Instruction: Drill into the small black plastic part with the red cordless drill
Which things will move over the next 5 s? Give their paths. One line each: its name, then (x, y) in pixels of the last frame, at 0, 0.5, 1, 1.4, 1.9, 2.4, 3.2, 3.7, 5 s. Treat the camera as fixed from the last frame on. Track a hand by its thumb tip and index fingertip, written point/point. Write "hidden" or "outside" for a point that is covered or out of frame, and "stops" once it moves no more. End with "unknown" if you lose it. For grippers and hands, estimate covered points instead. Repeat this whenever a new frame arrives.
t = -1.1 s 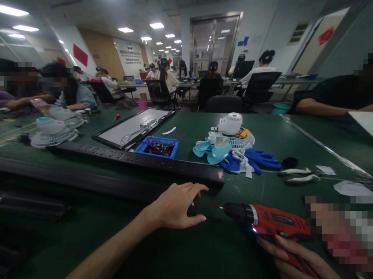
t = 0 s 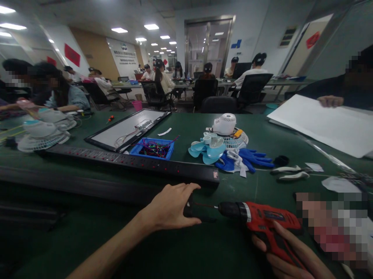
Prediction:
right hand: (270, 221)/(263, 247) (266, 227)/(257, 252) (265, 232)/(265, 250) (267, 231)/(272, 258) (266, 230)/(273, 256) (267, 229)/(275, 254) (268, 228)/(275, 255) (271, 229)/(279, 256) (267, 234)/(245, 231)

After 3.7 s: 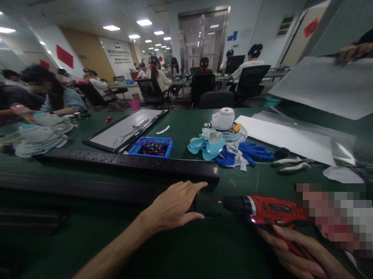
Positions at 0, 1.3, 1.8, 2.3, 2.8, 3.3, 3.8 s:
left hand: (204, 219)/(207, 184) (206, 221)/(208, 181) (204, 219)/(207, 182) (205, 224)/(205, 186) (208, 218)/(198, 197) (207, 223)/(200, 190) (203, 217)/(198, 194)
right hand: (273, 222)/(282, 247) (269, 226)/(247, 225) (267, 226)/(250, 221) (268, 224)/(251, 223) (271, 211)/(266, 243) (269, 224)/(266, 243) (269, 223)/(264, 243)

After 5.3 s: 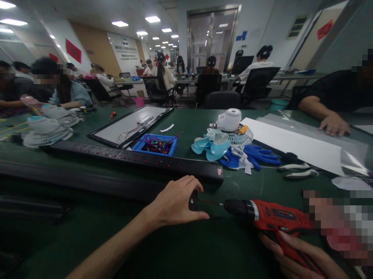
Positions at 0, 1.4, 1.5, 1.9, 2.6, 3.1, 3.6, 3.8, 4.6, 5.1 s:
left hand: (209, 219)/(201, 192) (204, 217)/(208, 187) stops
right hand: (273, 226)/(273, 250) (274, 225)/(281, 253) (273, 226)/(281, 253) (270, 226)/(281, 252) (271, 236)/(249, 224) (268, 233)/(249, 227) (266, 227)/(253, 230) (266, 226)/(249, 226) (272, 226)/(279, 253) (271, 227)/(281, 253)

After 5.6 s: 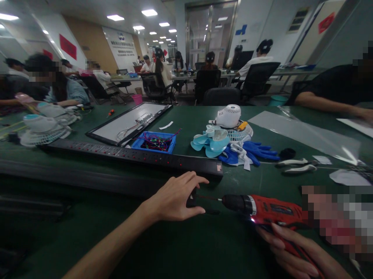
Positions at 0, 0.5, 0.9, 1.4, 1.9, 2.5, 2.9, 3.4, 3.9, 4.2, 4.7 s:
left hand: (203, 212)/(208, 183) (203, 212)/(208, 182) (205, 213)/(205, 180) (206, 214)/(205, 179) (200, 214)/(195, 191) (201, 213)/(198, 190) stops
right hand: (268, 221)/(277, 246) (267, 221)/(271, 244) (274, 211)/(262, 241) (267, 216)/(250, 238) (271, 221)/(261, 234) (267, 220)/(276, 244) (268, 219)/(273, 241) (266, 216)/(252, 238) (269, 222)/(261, 236) (268, 223)/(265, 240) (267, 224)/(277, 245)

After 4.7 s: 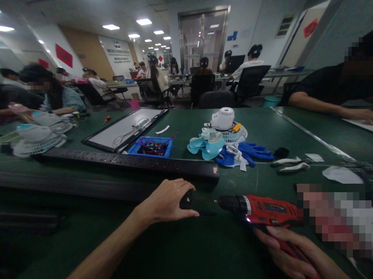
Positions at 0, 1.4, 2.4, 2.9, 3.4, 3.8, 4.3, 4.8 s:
right hand: (264, 224)/(274, 246) (267, 224)/(277, 246) (270, 224)/(279, 249) (264, 221)/(249, 220) (262, 222)/(247, 221) (261, 218)/(247, 221) (264, 221)/(247, 220) (267, 221)/(256, 235)

